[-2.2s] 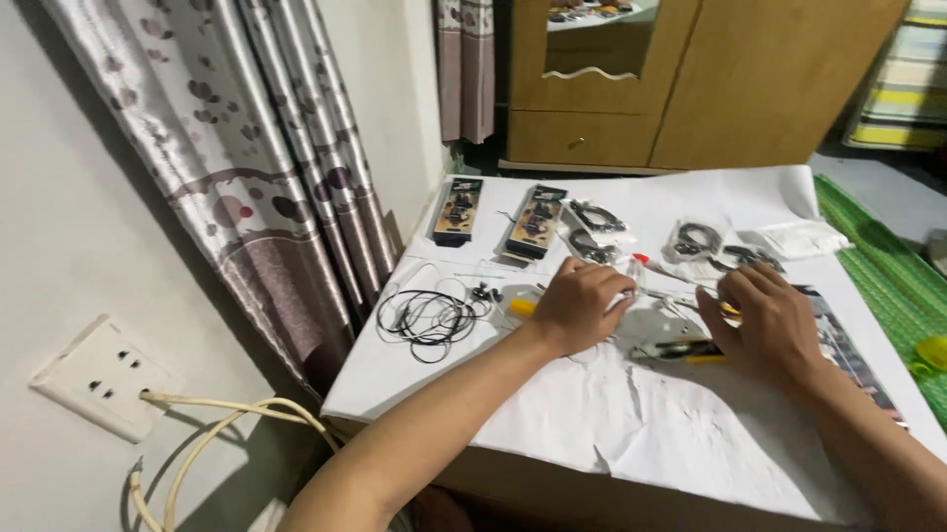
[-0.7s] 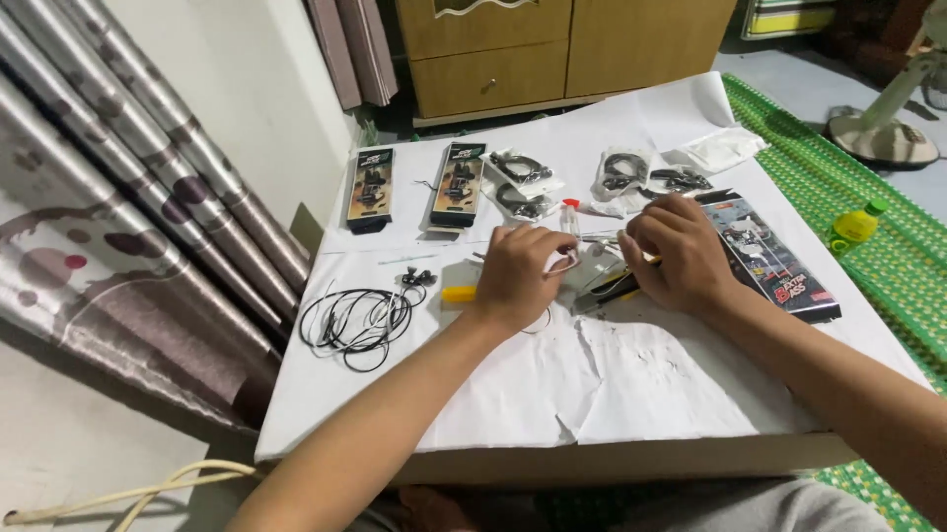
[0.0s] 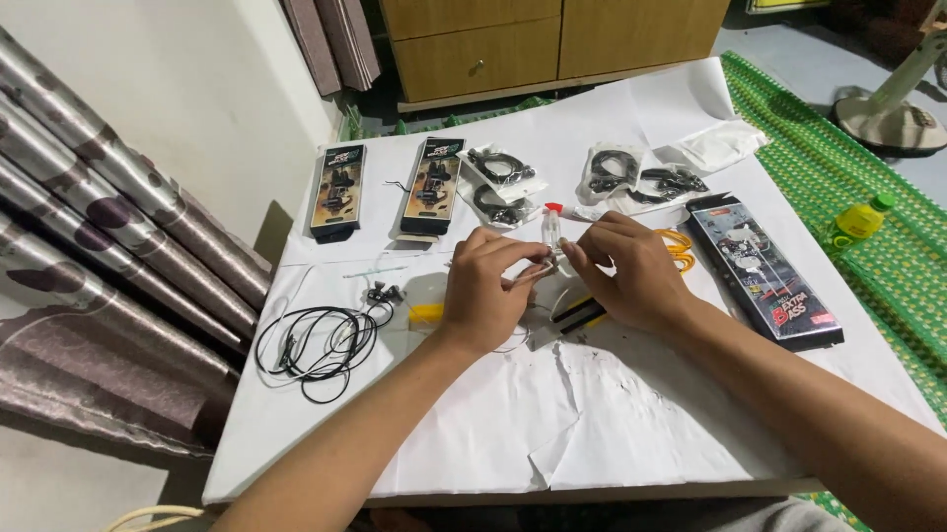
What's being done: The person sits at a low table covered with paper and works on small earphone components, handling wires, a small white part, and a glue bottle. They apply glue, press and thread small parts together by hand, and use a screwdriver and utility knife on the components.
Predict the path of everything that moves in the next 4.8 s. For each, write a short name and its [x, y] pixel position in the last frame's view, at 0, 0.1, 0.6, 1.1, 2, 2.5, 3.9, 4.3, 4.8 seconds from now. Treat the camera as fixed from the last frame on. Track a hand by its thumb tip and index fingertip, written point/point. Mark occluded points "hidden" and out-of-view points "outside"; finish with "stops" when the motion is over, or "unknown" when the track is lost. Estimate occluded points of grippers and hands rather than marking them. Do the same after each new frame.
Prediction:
white wired earphone: [542, 265] [541, 265] [543, 264] [535, 257] [469, 243] [491, 242] [524, 279] [527, 279] [534, 273]
pink pen-shaped tool: [511, 281] [509, 279] [505, 278] [499, 274] [486, 276] [562, 220] [585, 287] stops
left hand: [543, 268]/[548, 251] [544, 268]/[547, 252] [556, 266]/[546, 254] [546, 260]/[542, 248] [473, 227]/[470, 237] [496, 226]/[497, 246] [527, 257]/[521, 275] [528, 258]/[524, 274] [542, 285]/[541, 275]
right hand: [572, 243]/[593, 273] [572, 240]/[598, 270] [574, 250]/[586, 281] [591, 235]/[612, 266] [498, 289]/[500, 262] [572, 236]/[576, 226] [564, 286]/[576, 294] stops

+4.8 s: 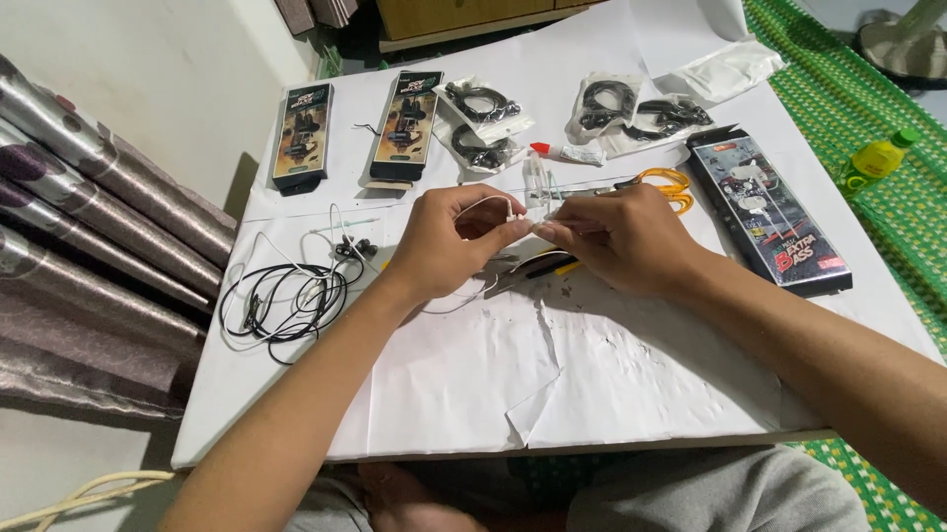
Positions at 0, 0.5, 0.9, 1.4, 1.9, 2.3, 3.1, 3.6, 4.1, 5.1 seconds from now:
left hand: [522, 232]/[522, 221] [522, 232]/[523, 213] [524, 231]/[523, 212] [515, 205]/[519, 210] [516, 209]/[520, 212] [515, 209]/[519, 215] [512, 212]/[513, 221] [510, 207]/[508, 214] stops

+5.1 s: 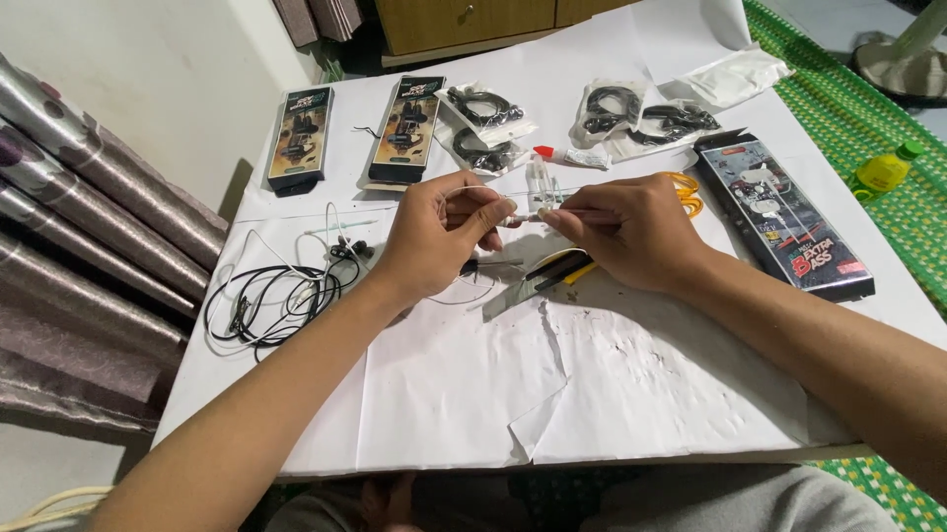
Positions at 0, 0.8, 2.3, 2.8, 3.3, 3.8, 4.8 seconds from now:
pink pen-shaped tool: [589, 216] [588, 218] [588, 218] [582, 224] [570, 225] [572, 226] [585, 220]
left hand: [509, 205]/[506, 211] [507, 199]/[509, 202] [517, 201]/[510, 213] [508, 198]/[506, 206] [504, 191]/[500, 202] [510, 193]/[508, 201] [530, 210]/[529, 197]
right hand: [555, 215]/[563, 221] [556, 214]/[565, 224] [555, 216]/[561, 219] [553, 229]/[538, 217] [552, 233]/[532, 217] [552, 230]/[537, 221] [557, 217]/[552, 218]

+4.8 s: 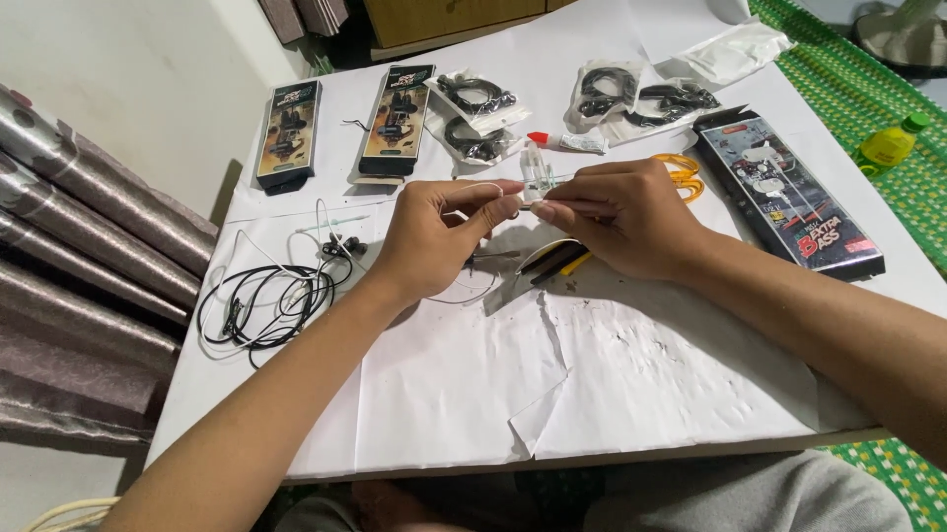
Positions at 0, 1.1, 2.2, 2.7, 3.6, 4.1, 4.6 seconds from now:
left hand: [521, 200]/[520, 187] [526, 204]/[517, 190] [519, 215]/[514, 184] [523, 219]/[517, 192] [521, 233]/[518, 211] stops

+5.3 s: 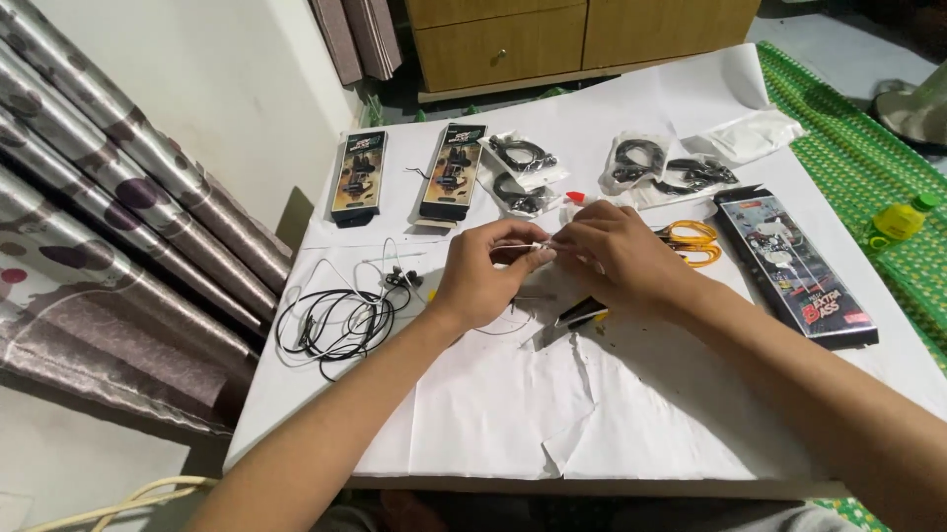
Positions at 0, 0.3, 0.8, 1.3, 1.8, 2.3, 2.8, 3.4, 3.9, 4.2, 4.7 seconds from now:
white wired earphone: [539, 248] [538, 246] [542, 252] [549, 265] [549, 271] [551, 282] [552, 275] [559, 275] [557, 268] [549, 271] [559, 267]
pink pen-shaped tool: [574, 251] [569, 249] [570, 258] [587, 267] [590, 271] [596, 280] [598, 276] [598, 275] [601, 271] stops
left hand: [549, 258]/[547, 240] [551, 255]/[547, 236] [554, 257]/[552, 242] [546, 268]/[546, 251] [542, 275]/[543, 259] [541, 287]/[550, 268] [549, 279]/[552, 261] [550, 273]/[551, 254] [553, 275]/[553, 258] [548, 276]/[548, 256] [554, 281]/[554, 266]
right hand: [563, 257]/[565, 254] [566, 255]/[553, 245] [566, 260]/[558, 247] [580, 271]/[583, 253] [575, 276]/[584, 258] [571, 276]/[590, 270] [574, 271]/[591, 268] [575, 267]/[597, 279] [575, 264]/[589, 263] [576, 271]/[590, 267] [582, 269]/[583, 267]

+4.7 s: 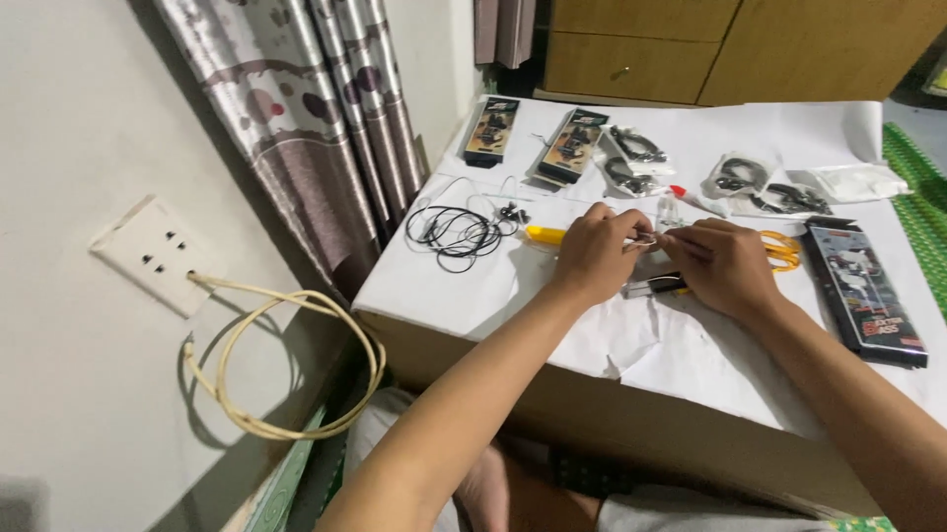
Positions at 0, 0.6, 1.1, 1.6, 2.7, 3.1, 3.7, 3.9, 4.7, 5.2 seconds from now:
white wired earphone: [647, 238] [638, 238] [637, 222] [630, 211] [634, 223] stops
left hand: [639, 249]/[642, 237] [628, 246]/[642, 223] [641, 235]/[643, 217] [637, 201]/[635, 207] [641, 204]/[635, 217] [643, 204]/[636, 221] [644, 203]/[646, 215] [643, 204]/[646, 218] [653, 210]/[647, 226] [643, 233]/[636, 239]

